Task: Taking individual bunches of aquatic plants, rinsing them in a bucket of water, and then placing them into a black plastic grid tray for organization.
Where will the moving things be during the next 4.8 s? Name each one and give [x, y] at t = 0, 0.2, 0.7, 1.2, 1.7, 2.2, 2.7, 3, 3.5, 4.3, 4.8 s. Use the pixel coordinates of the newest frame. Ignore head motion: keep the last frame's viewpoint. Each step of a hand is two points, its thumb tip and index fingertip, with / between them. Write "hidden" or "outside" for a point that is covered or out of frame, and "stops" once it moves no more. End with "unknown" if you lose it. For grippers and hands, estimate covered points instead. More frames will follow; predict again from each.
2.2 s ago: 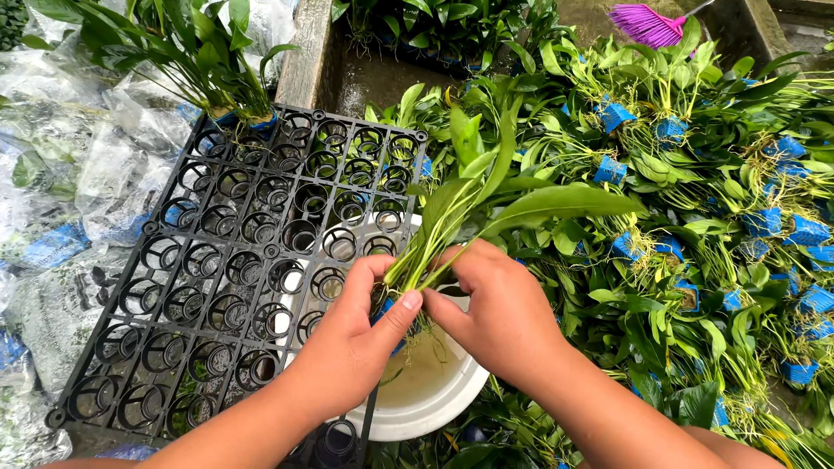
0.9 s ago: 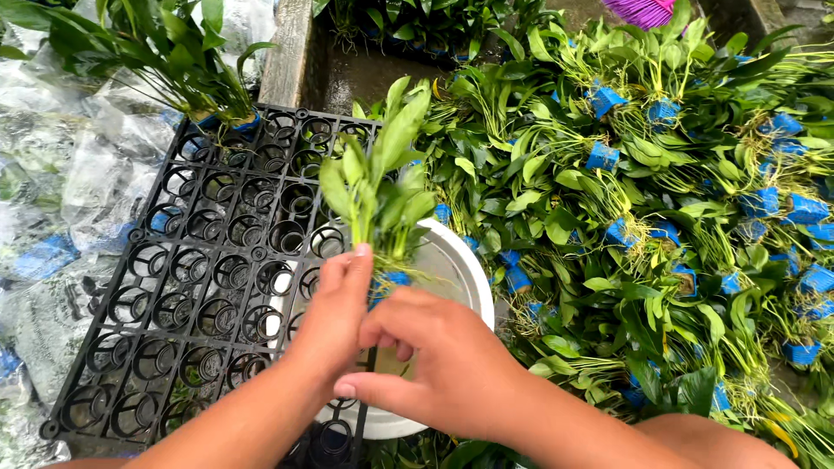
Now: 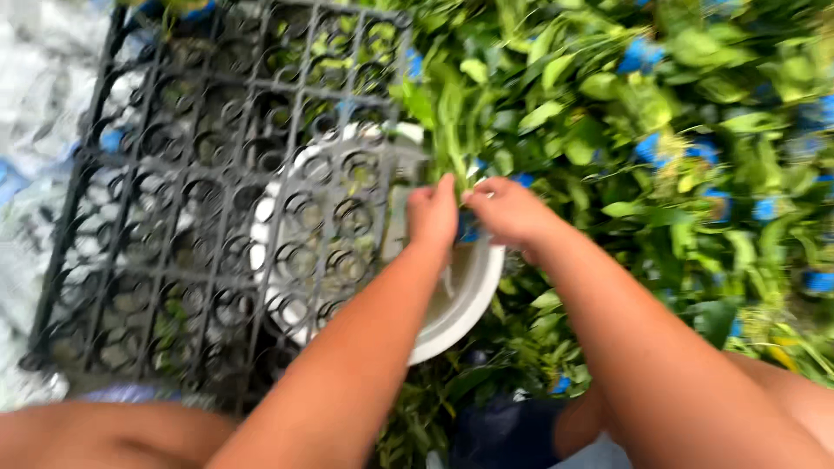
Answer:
aquatic plant bunch in blue pot: [452, 163] [441, 151] [419, 214] [447, 208] outside [226, 1] outside outside outside outside outside
left hand: [455, 178]/[453, 196] [443, 171]/[439, 201] [414, 257]/[404, 261] [460, 189]/[476, 214] outside/[398, 4] [218, 34]/[176, 38] outside/[182, 4] outside [233, 45]/[223, 30] [396, 52]/[400, 12] [582, 129]/[588, 74]
right hand: [462, 201]/[469, 198] [434, 184]/[442, 194] [406, 247]/[424, 246] [443, 157]/[441, 169] [341, 85]/[356, 73] [219, 61]/[265, 71] outside outside outside [428, 59]/[436, 11] [642, 152]/[668, 130]

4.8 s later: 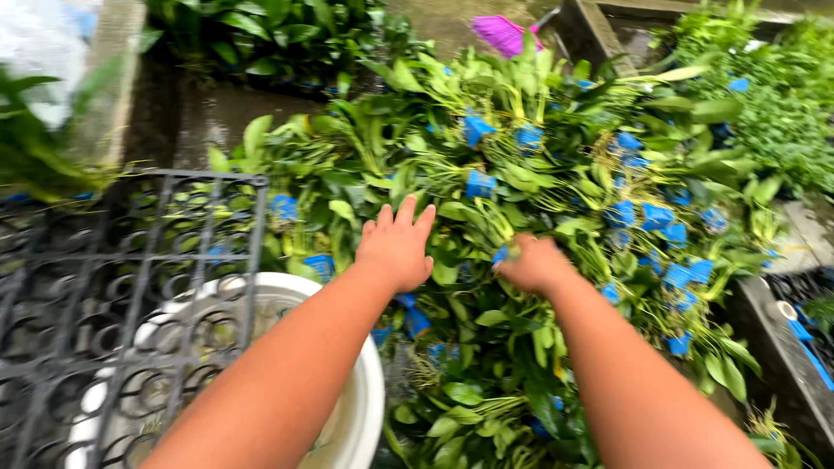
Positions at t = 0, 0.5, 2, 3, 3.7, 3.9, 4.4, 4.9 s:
aquatic plant bunch in blue pot: [493, 232] [481, 238] [110, 320] [163, 331] [167, 342] [175, 338] [183, 346] [120, 332]
left hand: [430, 260]/[428, 212] [469, 288]/[464, 269] outside/[133, 442] [69, 468]/[109, 402] [97, 462]/[142, 399] outside/[157, 395] [79, 408]/[161, 416] [47, 407]/[98, 417]
right hand: [494, 265]/[513, 241] [492, 279]/[505, 266] [266, 424]/[201, 414] [151, 450]/[173, 401] [155, 464]/[148, 453] outside/[163, 459] outside [217, 406]/[216, 402]

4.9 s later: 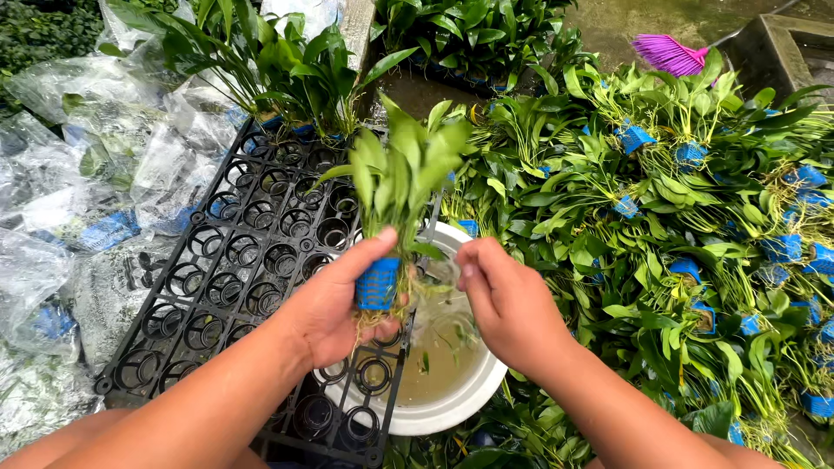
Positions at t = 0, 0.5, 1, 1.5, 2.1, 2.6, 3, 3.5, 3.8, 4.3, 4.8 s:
aquatic plant bunch in blue pot: [395, 215] [434, 247] [444, 248] [397, 229] [431, 235] [437, 245] [442, 250] [415, 231] [428, 240] [453, 235] [410, 226]
left hand: [394, 233]/[403, 253] [425, 288]/[438, 273] [424, 280]/[421, 258] [395, 251]/[393, 252] [413, 274]/[420, 260] [407, 275]/[418, 256] [414, 275]/[425, 258] [405, 253]/[410, 254] [411, 271]/[405, 255] [407, 254]/[411, 245] [416, 260]/[411, 250]
right hand: [466, 270]/[462, 269] [445, 279]/[448, 267] [450, 280]/[450, 285] [458, 278]/[455, 266] [446, 276]/[441, 266] [445, 288]/[431, 282] [442, 292]/[440, 288] [443, 298]/[446, 292] [446, 300]/[439, 293] [423, 297]/[435, 268] [444, 295]/[459, 311]

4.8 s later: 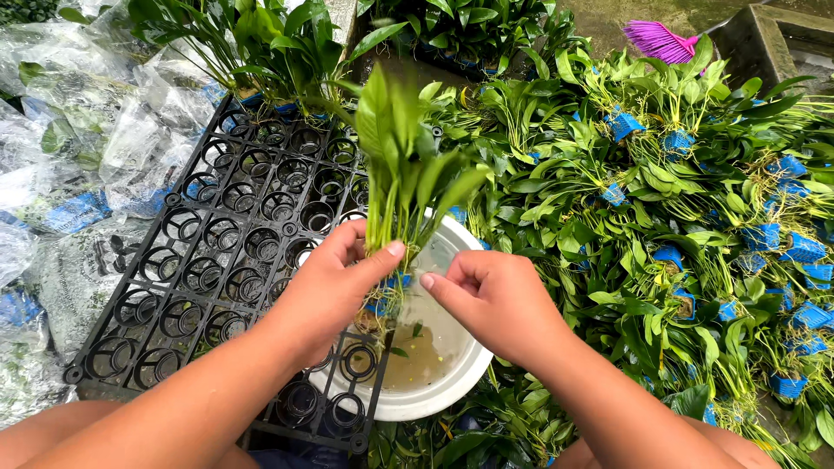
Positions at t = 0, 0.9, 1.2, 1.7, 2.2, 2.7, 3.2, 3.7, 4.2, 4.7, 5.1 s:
aquatic plant bunch in blue pot: [397, 208] [420, 226] [411, 235] [440, 217] [403, 221] [410, 221] [428, 232] [431, 226] [413, 226] [397, 217] [361, 200]
left hand: [403, 244]/[398, 233] [387, 249]/[406, 247] [385, 250]/[409, 246] [399, 253]/[396, 224] [422, 265]/[407, 253] [411, 262]/[420, 234] [428, 292]/[405, 250] [435, 295]/[410, 253] [406, 253]/[411, 256] [388, 246]/[389, 257] [363, 225]/[356, 245]
right hand: [432, 280]/[447, 297] [422, 272]/[409, 243] [425, 268]/[413, 252] [443, 245]/[442, 235] [443, 248]/[458, 228] [441, 251]/[434, 237] [457, 268]/[455, 274] [459, 245]/[459, 251] [441, 244]/[447, 263] [424, 262]/[418, 266] [423, 269]/[445, 269]

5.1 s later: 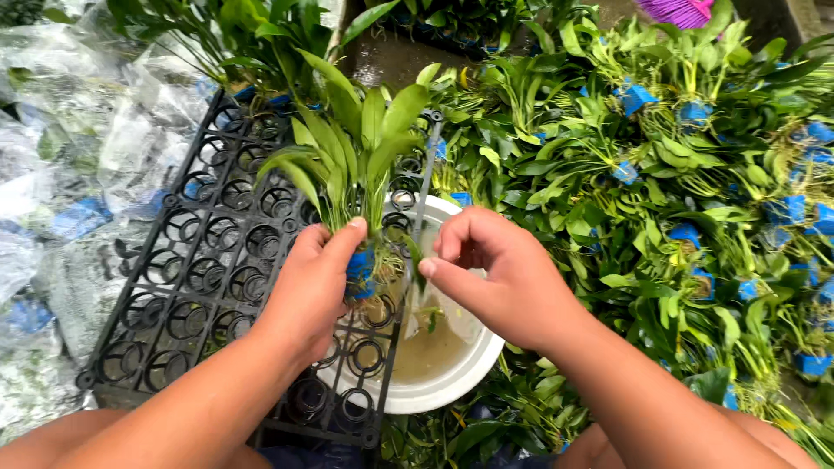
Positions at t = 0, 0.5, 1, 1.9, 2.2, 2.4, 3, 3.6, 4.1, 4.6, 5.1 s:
aquatic plant bunch in blue pot: [358, 195] [421, 225] [431, 229] [413, 215] [396, 204] [377, 193] [415, 215] [383, 206] [429, 223] [416, 225] [422, 231]
left hand: [362, 221]/[356, 242] [423, 265]/[425, 263] [420, 256]/[429, 272] [420, 260]/[416, 226] [396, 237]/[408, 231] [372, 220]/[375, 236] [414, 260]/[421, 238] [403, 250]/[393, 227] [422, 271]/[388, 216] [417, 279]/[380, 246] [435, 304]/[399, 271]
right hand: [426, 266]/[448, 264] [428, 266]/[424, 263] [429, 261]/[428, 275] [428, 249]/[438, 264] [417, 250]/[422, 273] [419, 254]/[432, 276] [464, 209]/[462, 225] [446, 243]/[454, 248] [445, 228]/[447, 247] [437, 285]/[447, 315] [432, 250]/[426, 265]

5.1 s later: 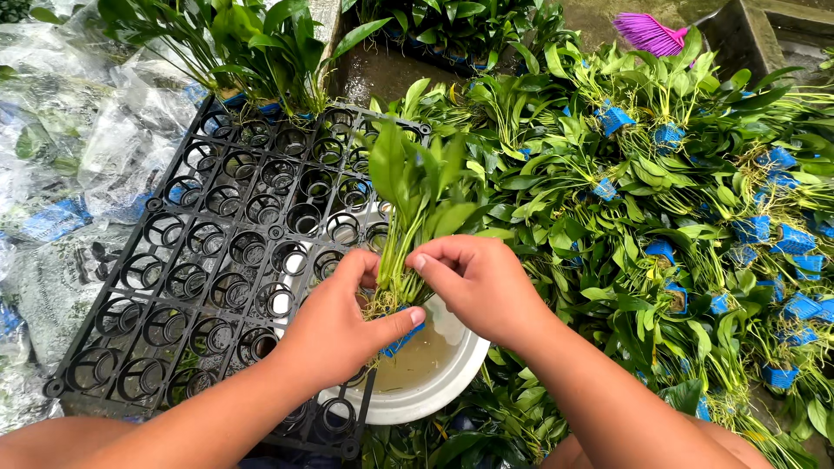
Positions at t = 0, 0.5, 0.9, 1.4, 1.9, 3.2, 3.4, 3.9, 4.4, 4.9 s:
aquatic plant bunch in blue pot: [407, 241] [418, 245] [416, 242] [409, 251] [388, 248] [426, 297] [435, 319] [475, 231] [388, 177] [333, 121]
left hand: [418, 313]/[384, 280] [416, 321]/[392, 280] [417, 320]/[394, 279] [417, 317]/[394, 278] [383, 288]/[382, 278] [432, 327]/[424, 338] [447, 307]/[427, 321] [497, 224]/[494, 233] [422, 187]/[396, 172] [337, 136]/[316, 141]
right hand: [416, 260]/[410, 274] [411, 263]/[430, 281] [420, 260]/[422, 266] [410, 266]/[415, 242] [414, 279]/[428, 276] [422, 280]/[430, 273] [439, 249]/[432, 254] [562, 176]/[556, 176] [371, 219]/[392, 202] [315, 165]/[329, 171]

